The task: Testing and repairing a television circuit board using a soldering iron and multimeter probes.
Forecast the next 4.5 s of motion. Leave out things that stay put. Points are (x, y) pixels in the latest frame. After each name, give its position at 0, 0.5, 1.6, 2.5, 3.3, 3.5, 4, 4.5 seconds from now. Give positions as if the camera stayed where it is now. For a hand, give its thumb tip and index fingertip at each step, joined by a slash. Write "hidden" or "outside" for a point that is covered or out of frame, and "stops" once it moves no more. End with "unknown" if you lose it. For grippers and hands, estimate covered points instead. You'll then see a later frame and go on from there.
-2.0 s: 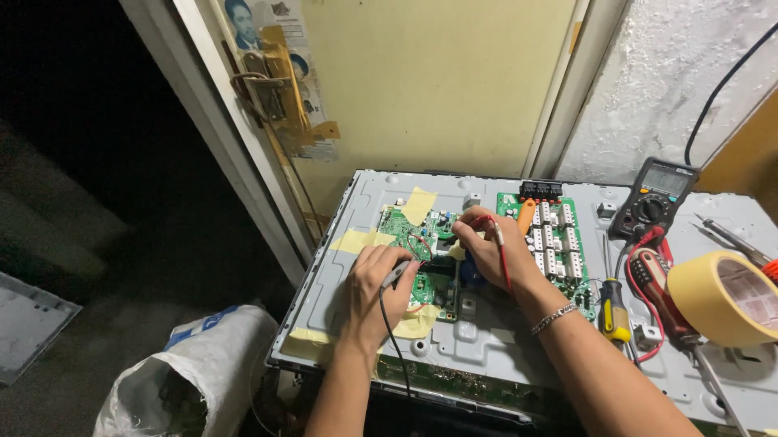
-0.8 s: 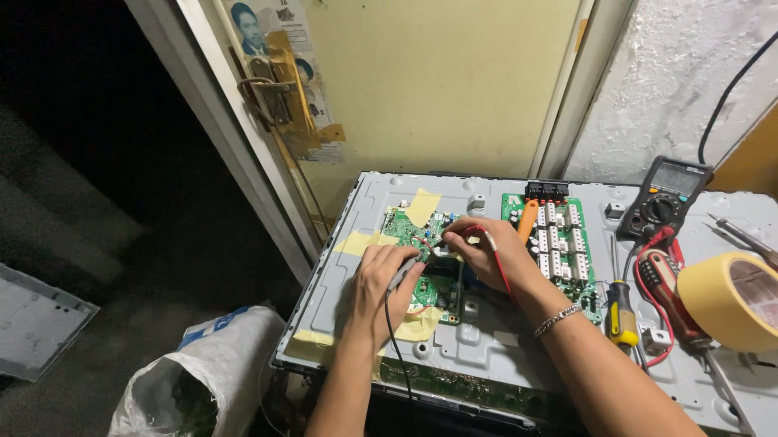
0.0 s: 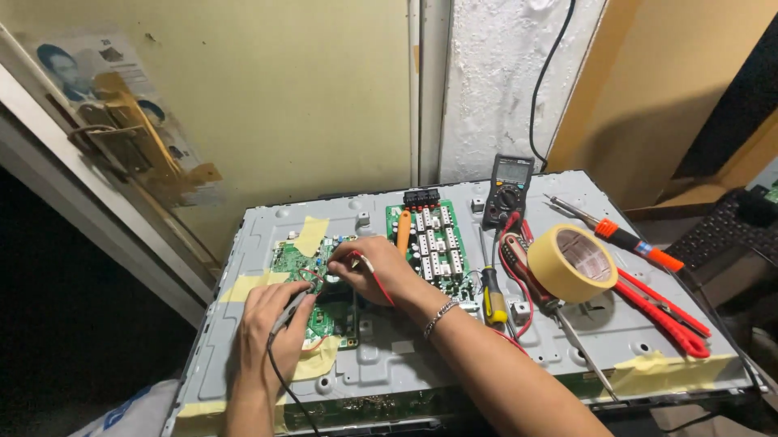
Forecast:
grey multimeter probe with black lead: (289, 311) (288, 309) (297, 309) (296, 311) (305, 310) stops

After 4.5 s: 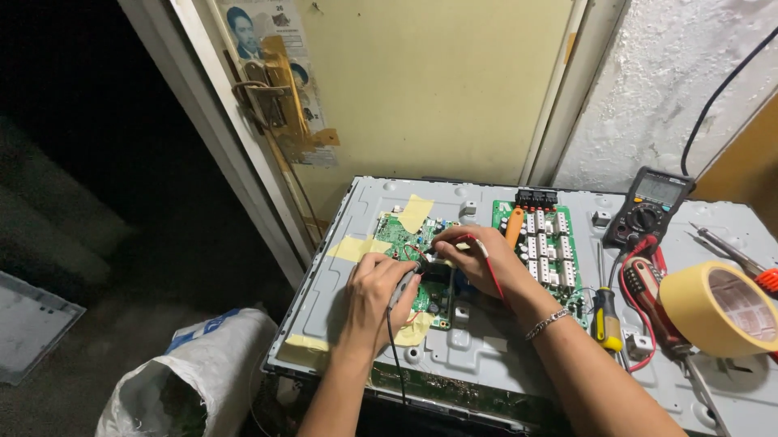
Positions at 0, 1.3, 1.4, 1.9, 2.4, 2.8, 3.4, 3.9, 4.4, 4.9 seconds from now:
grey multimeter probe with black lead: (402, 285) (399, 279) (399, 279) (399, 279) (400, 279) (397, 280) (396, 281) (391, 283) (407, 290) (461, 306)
multimeter probe with red lead: (451, 242) (449, 240) (449, 240) (449, 238) (449, 239) (445, 240) (446, 239) (452, 242) (460, 247) (516, 296)
left hand: (416, 278)/(415, 270) (414, 273)/(411, 262) (415, 273)/(410, 262) (415, 272)/(410, 261) (415, 273)/(411, 262) (413, 275)/(409, 261) (411, 277)/(407, 258) (409, 276)/(404, 265) (430, 285)/(428, 275) (488, 314)/(487, 292)
right hand: (433, 244)/(427, 243) (433, 240)/(426, 236) (433, 240)/(425, 235) (435, 241)/(427, 235) (433, 241)/(428, 235) (432, 240)/(427, 234) (432, 239)/(428, 242) (438, 244)/(434, 233) (459, 273)/(444, 251) (508, 291)/(490, 279)

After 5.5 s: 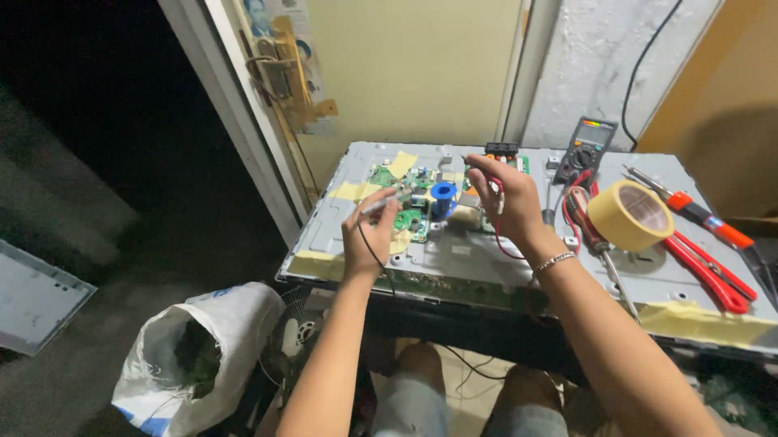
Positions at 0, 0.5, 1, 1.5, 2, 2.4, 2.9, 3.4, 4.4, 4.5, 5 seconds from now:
grey multimeter probe with black lead: (384, 202) (389, 231) (390, 226) (399, 232) (400, 229) (397, 230) (392, 232) stops
multimeter probe with red lead: (484, 175) (466, 193) (457, 205) stops
left hand: (396, 201)/(398, 194) (399, 228)/(400, 220) (397, 225)/(399, 217) (409, 231)/(409, 222) (406, 230)/(408, 222) (401, 230)/(403, 220) (398, 229)/(400, 221) (397, 229)/(399, 221) stops
right hand: (471, 171)/(466, 160) (450, 191)/(447, 186) (441, 207)/(441, 204) stops

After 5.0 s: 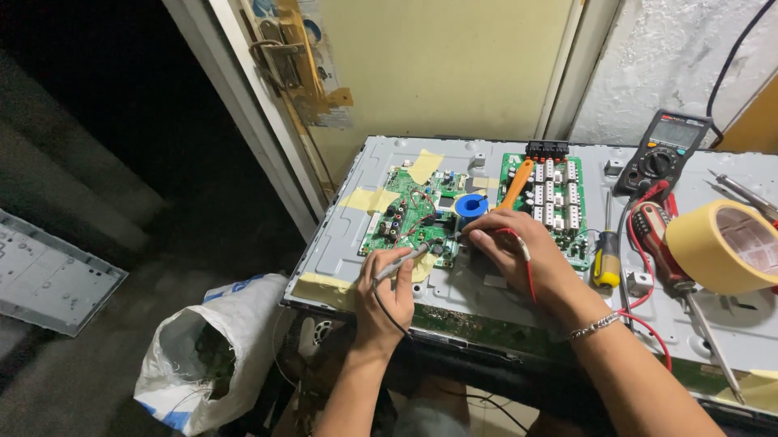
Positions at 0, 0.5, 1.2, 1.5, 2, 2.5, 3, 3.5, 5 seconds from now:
grey multimeter probe with black lead: (400, 262) (402, 262) (398, 264) (388, 263) (398, 263) (390, 263) (367, 261) (359, 260) (324, 263)
left hand: (407, 260)/(409, 253) (409, 259)/(410, 249) (404, 262)/(408, 255) (392, 259)/(397, 252) (404, 258)/(407, 255) (393, 260)/(398, 255) (370, 256)/(375, 248) (360, 256)/(366, 247) (323, 257)/(331, 256)

